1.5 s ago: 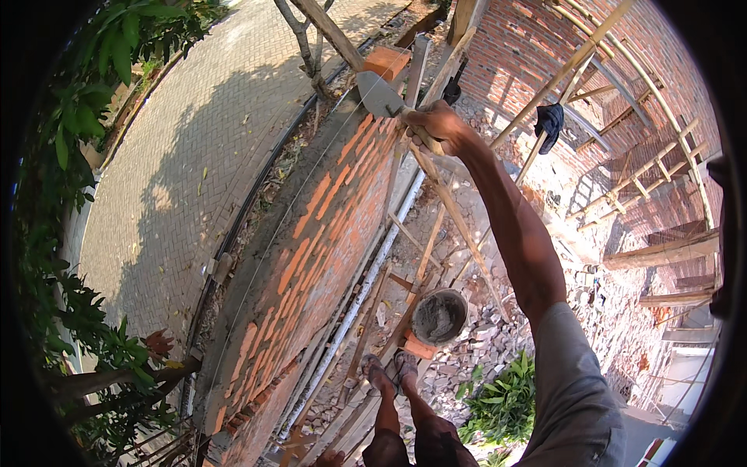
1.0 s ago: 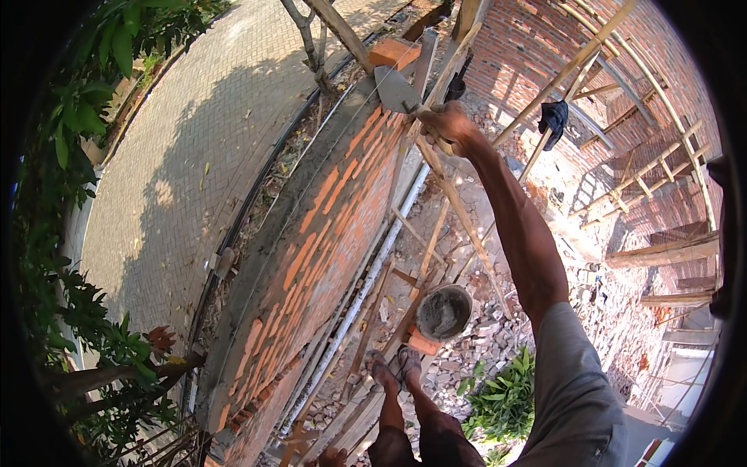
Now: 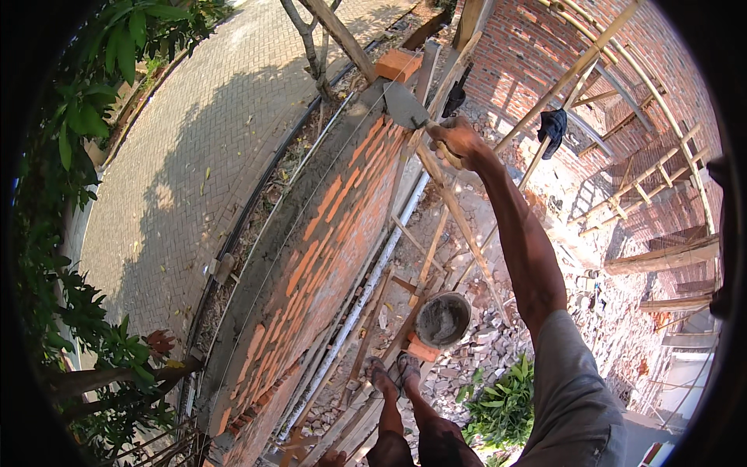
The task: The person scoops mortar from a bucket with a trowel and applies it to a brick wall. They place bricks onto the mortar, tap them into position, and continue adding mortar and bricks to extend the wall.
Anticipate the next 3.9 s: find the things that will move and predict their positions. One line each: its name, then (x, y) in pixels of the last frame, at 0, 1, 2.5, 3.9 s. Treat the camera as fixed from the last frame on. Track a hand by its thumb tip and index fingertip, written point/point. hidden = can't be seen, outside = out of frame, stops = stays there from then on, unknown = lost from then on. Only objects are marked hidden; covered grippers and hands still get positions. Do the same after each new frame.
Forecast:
metal trowel with wooden handle: (417, 118) (421, 113) (445, 91) (420, 57)
left hand: (345, 452)/(339, 453) (351, 451)/(345, 454) (366, 457)/(361, 461) (366, 456)/(363, 460)
right hand: (428, 131)/(438, 141) (434, 125)/(441, 142) (454, 112)/(455, 108) (439, 70)/(441, 69)

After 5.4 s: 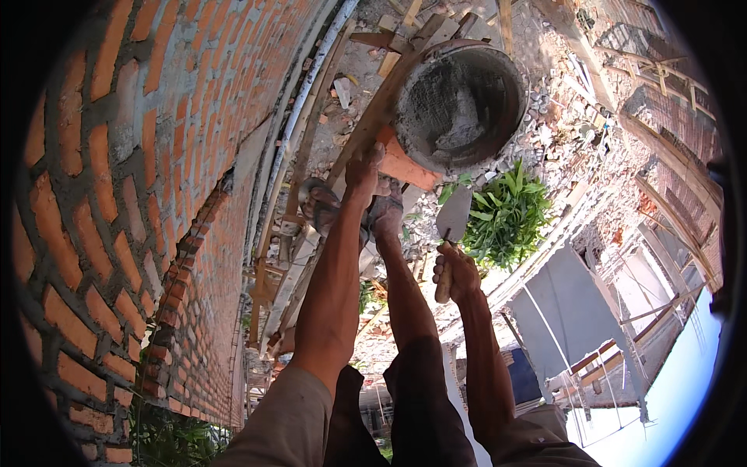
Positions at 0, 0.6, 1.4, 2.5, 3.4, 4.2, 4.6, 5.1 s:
metal trowel with wooden handle: (451, 229) (439, 258) (427, 312) (484, 335) (471, 299) hidden hidden hidden
orange clay brick: (405, 165) (385, 213) outside hidden hidden hidden hidden hidden
left hand: (381, 146)/(376, 149) (369, 222)/(368, 212) (330, 324)/(204, 262) unknown
right hand: (446, 245)/(441, 250) (439, 285)/(443, 289) (437, 369)/(441, 335) (477, 350)/(479, 354) (464, 334)/(467, 328) unknown

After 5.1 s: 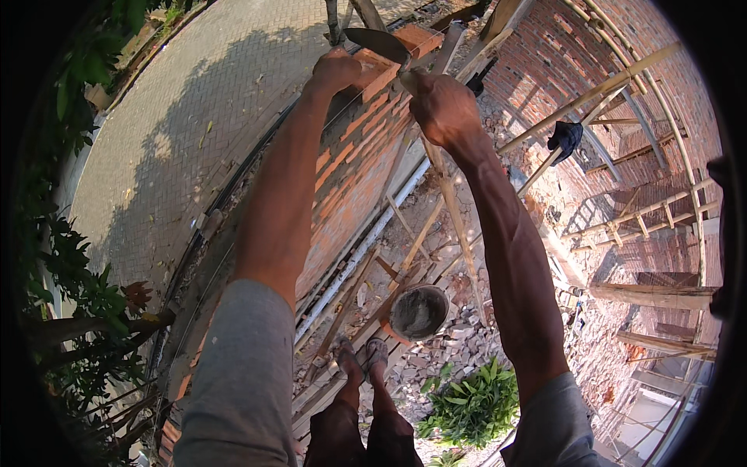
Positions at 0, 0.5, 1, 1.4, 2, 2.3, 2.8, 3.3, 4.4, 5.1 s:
metal trowel with wooden handle: (391, 53) (457, 346) (412, 363) (400, 374) (379, 377) (388, 369) (385, 345) (432, 365) (419, 295) (433, 342)
orange clay brick: (393, 332) (393, 332) (388, 333) (384, 346) (364, 355) (371, 339) (365, 294) (305, 107) (315, 125) (304, 135)
right hand: (418, 95)/(419, 77) (435, 360)/(436, 366) (403, 375)/(406, 378) (395, 386)/(397, 391) (386, 398)/(390, 402) (393, 392)/(397, 392) (390, 378)/(392, 371) (429, 388)/(435, 391) (421, 333)/(428, 325) (438, 355)/(442, 357)

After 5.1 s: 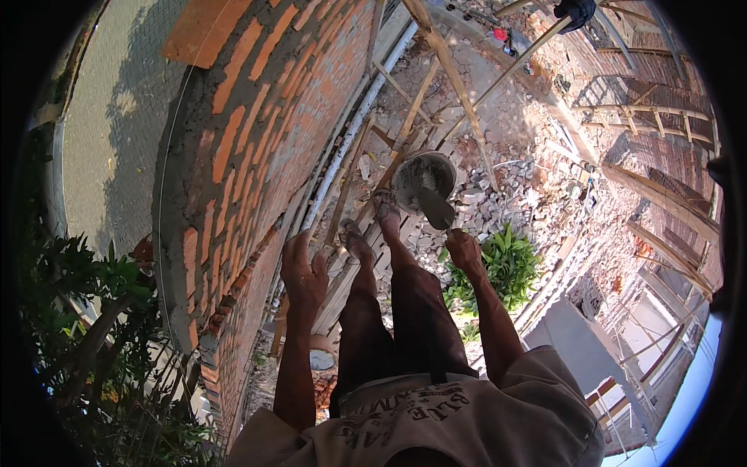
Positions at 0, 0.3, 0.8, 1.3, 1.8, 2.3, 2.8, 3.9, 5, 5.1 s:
metal trowel with wooden handle: (441, 218) (448, 188) (417, 194) (417, 195) (434, 214) (424, 225) (379, 211) (267, 12) outside (256, 0)
orange clay brick: (208, 26) (208, 26) (208, 26) (208, 26) (208, 26) (210, 7) (118, 28) (335, 367) stops
left hand: (316, 256)/(302, 236) (327, 350)/(323, 354) (321, 324)/(320, 325) (314, 321)/(311, 317) (154, 232)/(138, 213) (215, 74)/(177, 37) (173, 45)/(124, 48) (344, 359)/(337, 355) (340, 341)/(339, 343) (345, 345)/(338, 345)
right hand: (449, 234)/(453, 235) (446, 205)/(448, 208) (420, 205)/(420, 210) (419, 212)/(423, 216) (438, 242)/(440, 249) (433, 262)/(435, 265) (399, 260)/(403, 245) (319, 13)/(320, 7) outside (256, 10)/(253, 5)

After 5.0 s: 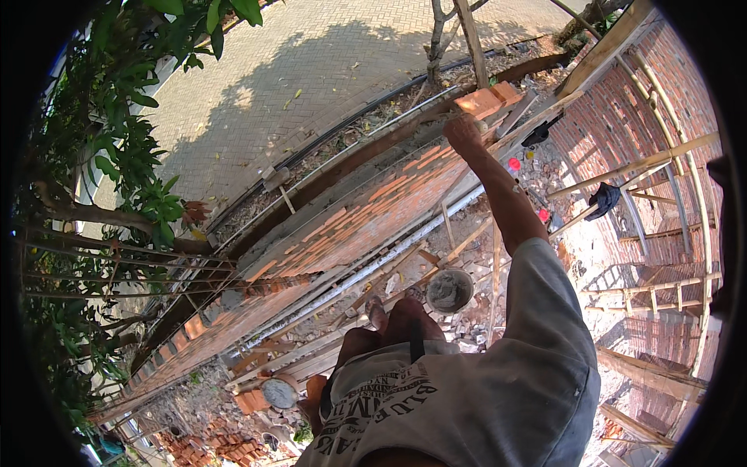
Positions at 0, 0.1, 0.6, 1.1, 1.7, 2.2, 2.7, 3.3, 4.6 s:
metal trowel with wooden handle: (453, 128) (442, 132) (469, 154) (392, 206) (497, 328) (464, 373) (468, 337) (490, 243) (479, 234)
orange clay brick: (316, 390) (317, 393) (313, 396) (292, 380) (375, 162) (431, 118) (436, 124) stops
left hand: (327, 377)/(324, 379) (328, 382)/(323, 380) (324, 388)/(316, 383) (297, 384)/(280, 380) (378, 190)/(355, 157) (432, 136)/(425, 108) (435, 141)/(432, 114) (426, 135)/(416, 112) (430, 137)/(416, 112)
right hand: (454, 133)/(454, 132) (440, 136)/(439, 133) (458, 170)/(460, 172) (395, 228)/(391, 230) (477, 339)/(481, 342) (451, 384)/(454, 389) (458, 352)/(462, 358) (475, 277)/(486, 267) (468, 261)/(475, 259)

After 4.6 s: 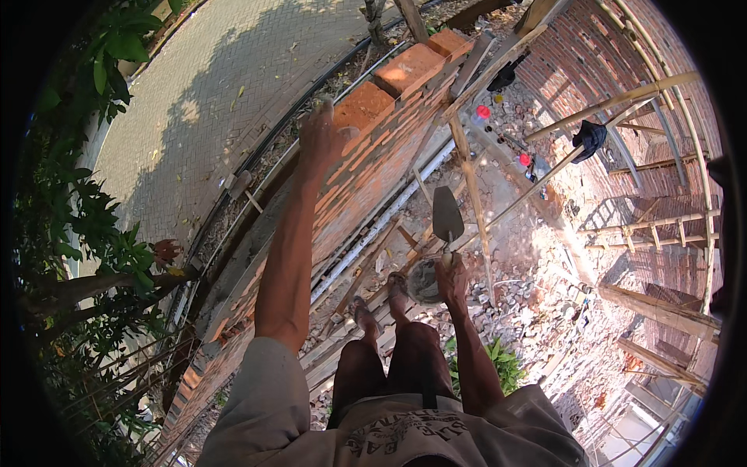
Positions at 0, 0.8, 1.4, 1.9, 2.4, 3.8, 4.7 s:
metal trowel with wooden handle: (447, 228) (429, 296) (445, 279) (413, 285) (441, 312) (440, 278) (436, 294)
left hand: (353, 131)/(328, 103) (358, 372)/(341, 366) (365, 366)/(350, 360) stops
right hand: (439, 264)/(448, 257) (431, 307)/(432, 308) (438, 297)/(441, 294) (412, 296)/(411, 301) (425, 324)/(428, 329) (436, 289)/(438, 288) (431, 311)/(432, 309)

